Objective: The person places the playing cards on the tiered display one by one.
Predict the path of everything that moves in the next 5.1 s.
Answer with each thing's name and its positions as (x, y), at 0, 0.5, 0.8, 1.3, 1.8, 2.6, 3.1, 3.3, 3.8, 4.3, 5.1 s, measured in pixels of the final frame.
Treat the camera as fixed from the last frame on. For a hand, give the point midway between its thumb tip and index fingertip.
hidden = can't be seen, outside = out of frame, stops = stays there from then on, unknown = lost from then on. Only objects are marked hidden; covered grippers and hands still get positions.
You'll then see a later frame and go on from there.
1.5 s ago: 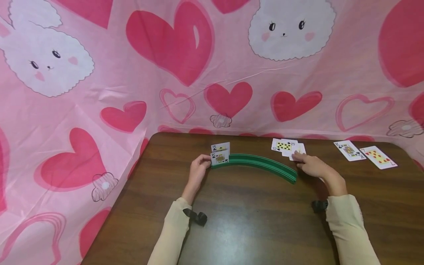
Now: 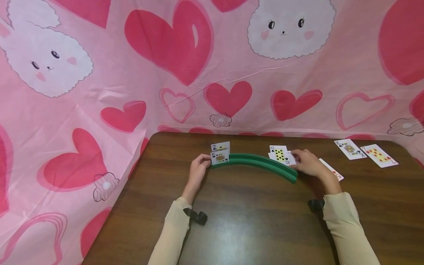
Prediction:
joker playing card: hidden hidden hidden (295, 163) (297, 154) (307, 140) (309, 136) (311, 133) (310, 134) (315, 139) (305, 133)
ace of spades playing card: (274, 156) (273, 156) (281, 161) (297, 171) (293, 170) stops
right hand: (292, 160) (291, 161) (292, 160) (297, 160) (304, 157) (316, 137) (321, 132) (320, 132) (323, 128) (323, 129) (321, 133)

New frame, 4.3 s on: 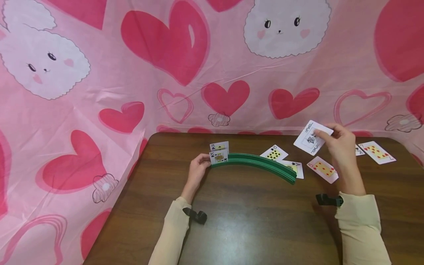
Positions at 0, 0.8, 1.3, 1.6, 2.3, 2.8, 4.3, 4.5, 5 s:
joker playing card: (313, 138) (303, 131) (307, 127) (307, 127) (296, 130) (289, 132) (263, 144) (259, 145) (248, 145)
right hand: (321, 127) (319, 131) (314, 130) (311, 130) (301, 132) (296, 133) (268, 145) (264, 146) (255, 145)

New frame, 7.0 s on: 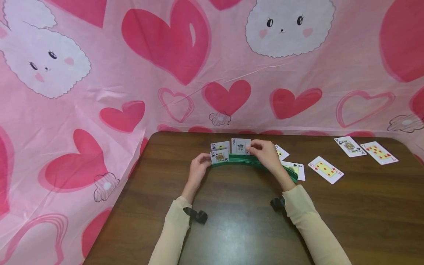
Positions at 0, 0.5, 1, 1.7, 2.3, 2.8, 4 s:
ace of spades playing card: (293, 170) (293, 170) (293, 170) (293, 170) (293, 173) (300, 170) (314, 153)
right hand: (247, 147) (247, 149) (258, 146) (286, 146) (295, 169) (308, 174) (315, 154)

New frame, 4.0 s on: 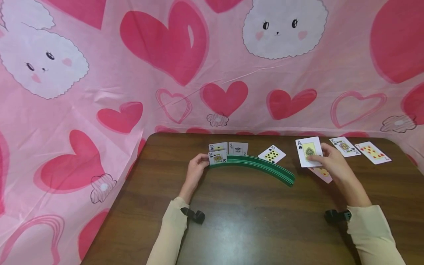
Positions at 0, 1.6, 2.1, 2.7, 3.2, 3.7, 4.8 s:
ace of spades playing card: (309, 152) hidden hidden (305, 142) (305, 140) (303, 138) (303, 136)

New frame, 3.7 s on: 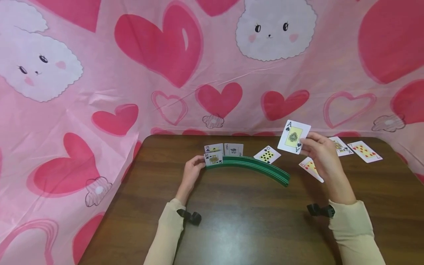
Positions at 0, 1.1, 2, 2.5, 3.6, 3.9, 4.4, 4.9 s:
ace of spades playing card: (293, 137) (293, 135) (273, 130) (261, 138) (248, 147) (243, 150) (238, 153) (237, 155)
right hand: (302, 136) (298, 133) (276, 126) (264, 134) (251, 144) (247, 147) (243, 151) (241, 153)

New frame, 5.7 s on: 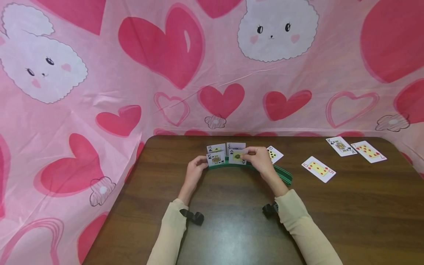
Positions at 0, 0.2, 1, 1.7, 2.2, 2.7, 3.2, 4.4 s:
black ten playing card: (274, 155) (274, 155) (274, 155) (274, 155) (274, 155) (274, 155) (270, 157) (288, 164)
right hand: (241, 155) (241, 154) (241, 156) (241, 157) (247, 154) (272, 143) (275, 152) (292, 162)

